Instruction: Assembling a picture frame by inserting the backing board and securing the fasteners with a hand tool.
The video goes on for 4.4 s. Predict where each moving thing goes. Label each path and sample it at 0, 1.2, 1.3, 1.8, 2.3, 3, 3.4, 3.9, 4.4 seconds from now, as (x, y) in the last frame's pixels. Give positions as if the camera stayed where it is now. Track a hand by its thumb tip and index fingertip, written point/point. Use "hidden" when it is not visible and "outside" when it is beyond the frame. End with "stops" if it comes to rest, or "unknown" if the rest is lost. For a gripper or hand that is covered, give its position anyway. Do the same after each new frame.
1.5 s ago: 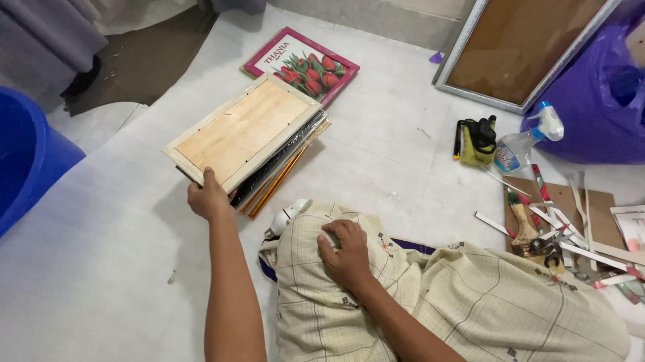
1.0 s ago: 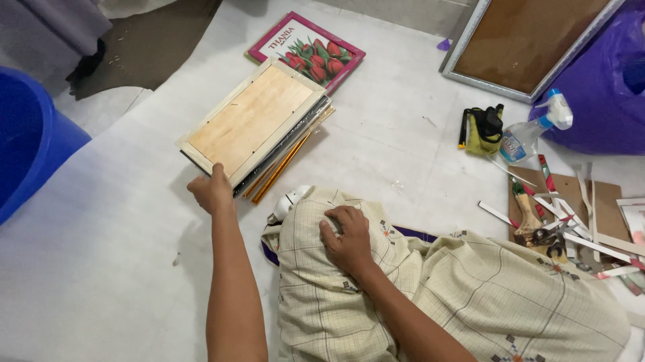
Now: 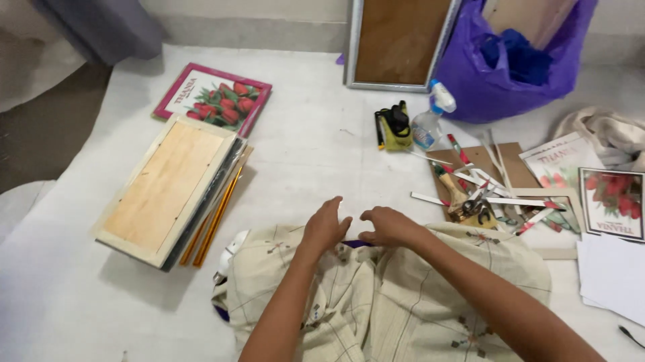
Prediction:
white paper sheet: (615, 277) (615, 277) (615, 277) (615, 277) (639, 297) (622, 293) (629, 299) (611, 282) (617, 303)
left hand: (349, 220)/(340, 198) (410, 213)/(383, 175) (411, 212)/(383, 174) (405, 217)/(375, 177) (401, 222)/(370, 181) (393, 215)/(367, 183) (391, 220)/(374, 190) (559, 234)/(545, 214) (532, 240)/(518, 228)
right hand: (362, 236)/(365, 221) (423, 127)/(429, 117) (455, 115)/(458, 107) (568, 196)/(566, 191) (577, 280)/(594, 308) (585, 309)/(587, 330) (570, 299)/(605, 340) (546, 293)/(593, 334) (585, 315)/(579, 326)

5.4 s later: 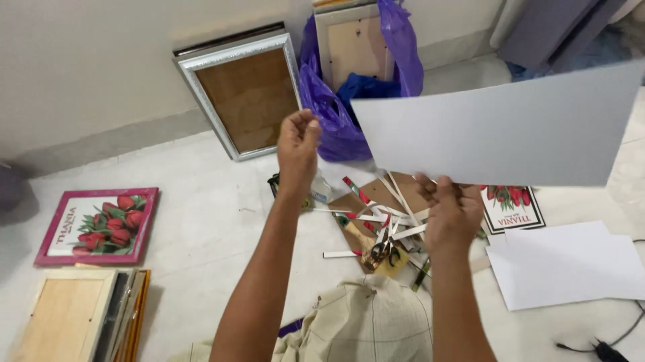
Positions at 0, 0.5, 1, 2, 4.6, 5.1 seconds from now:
white paper sheet: (499, 131) (447, 30) (318, 95) (360, 49) (365, 52) (343, 44)
small cream picture frame with metal hangers: (355, 46) (351, 27) (357, 44) (330, 71) hidden hidden
left hand: (317, 122)/(311, 113) (333, 60)/(333, 41) (329, 41)/(330, 37) (325, 20)/(332, 5) unknown
right hand: (446, 180)/(452, 175) (413, 103)/(413, 105) (362, 124)/(362, 113) (397, 67)/(402, 52) (379, 90)/(381, 91) (373, 96)/(375, 93)

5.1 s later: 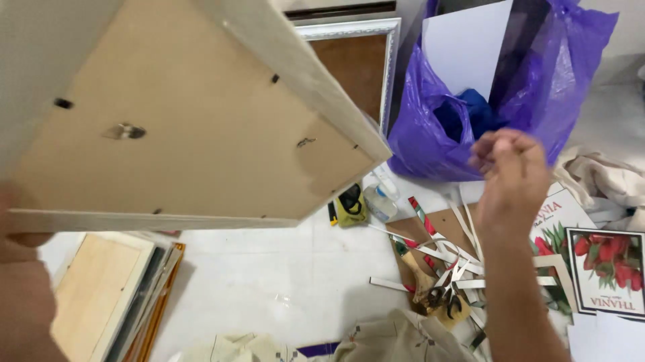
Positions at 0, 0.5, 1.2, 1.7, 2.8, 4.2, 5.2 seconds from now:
small cream picture frame with metal hangers: hidden (285, 247) (287, 249) (280, 258) (309, 263) (314, 257) (310, 257)
right hand: (499, 138)/(501, 133) (358, 251)/(365, 242) (343, 249)/(353, 248) (344, 247)/(350, 236) (398, 223)/(397, 208) (547, 314)/(547, 300) (381, 336)/(376, 314)

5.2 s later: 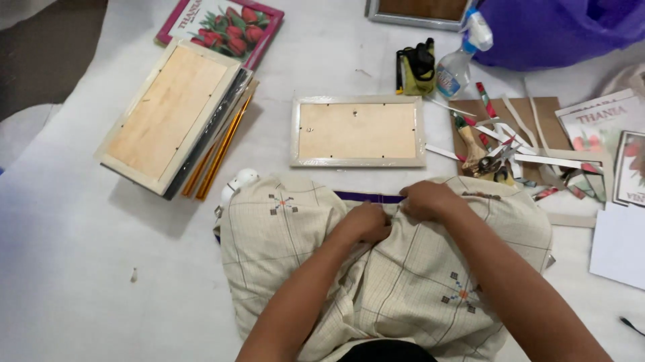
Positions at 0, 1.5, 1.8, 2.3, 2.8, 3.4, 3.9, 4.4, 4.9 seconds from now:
small cream picture frame with metal hangers: (358, 132) (350, 142) (356, 138) (361, 144) (359, 149) (362, 147) (356, 150) (357, 153) (356, 158)
slim black and yellow utility knife: (399, 72) (393, 84) (404, 83) (417, 124) (416, 118) (386, 118) (384, 127) stops
left hand: (389, 230)/(384, 223) (325, 117)/(318, 115) (324, 115)/(315, 114) (320, 119)/(304, 113) (307, 130)/(290, 131) (339, 128)/(334, 110) (357, 141)/(350, 116) (357, 148)/(350, 119) (365, 163)/(366, 134)
right hand: (403, 206)/(400, 194) (400, 96)/(406, 85) (412, 96)/(411, 92) (420, 133)/(425, 140) (419, 127)/(420, 136) (398, 128)/(389, 133) (392, 133)/(391, 139) (390, 134)/(390, 140) (383, 134)/(386, 132)

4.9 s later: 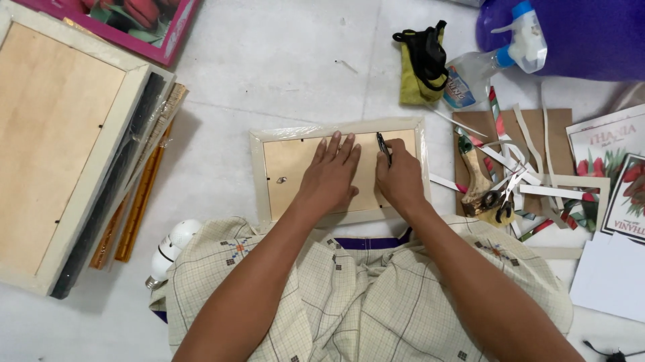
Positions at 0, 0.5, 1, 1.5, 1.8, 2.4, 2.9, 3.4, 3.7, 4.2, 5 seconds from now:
small cream picture frame with metal hangers: (341, 173) (342, 173) (342, 174) (341, 174) (341, 175) (344, 173) (346, 178) (364, 179) (369, 175) (370, 177) (366, 184)
slim black and yellow utility knife: (384, 149) (383, 149) (387, 144) (388, 142) (387, 141) (424, 170) (385, 189) (379, 197) (383, 195) (382, 196) (422, 143)
right hand: (383, 152)/(385, 145) (384, 152)/(384, 147) (390, 150)/(388, 144) (392, 150)/(392, 144) (393, 146)/(391, 142) (428, 182)/(429, 174) (393, 200)/(394, 188) (396, 211)/(390, 204) (397, 205)/(392, 210) (395, 209)/(393, 212) (415, 148)/(417, 124)

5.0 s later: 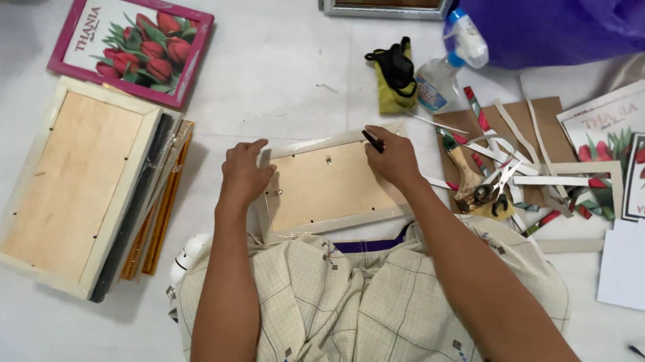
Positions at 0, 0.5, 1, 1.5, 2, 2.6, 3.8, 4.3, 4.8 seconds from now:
slim black and yellow utility knife: (374, 142) (366, 138) (362, 137) (362, 137) (301, 167) (290, 167) (285, 153) (328, 210) (322, 198)
left hand: (273, 168)/(265, 142) (276, 161)/(276, 140) (280, 162)/(279, 144) (281, 163)/(281, 144) (279, 158)/(278, 142) (281, 159)/(279, 144) (284, 158)/(279, 140) (279, 153)/(279, 141) (278, 146)/(279, 137)
right hand: (367, 147)/(368, 127) (358, 141)/(362, 123) (354, 140)/(358, 124) (355, 139)/(358, 124) (307, 175)/(304, 162) (291, 173)/(291, 163) (289, 153)/(292, 151) (324, 214)/(329, 191) (328, 210)/(330, 189)

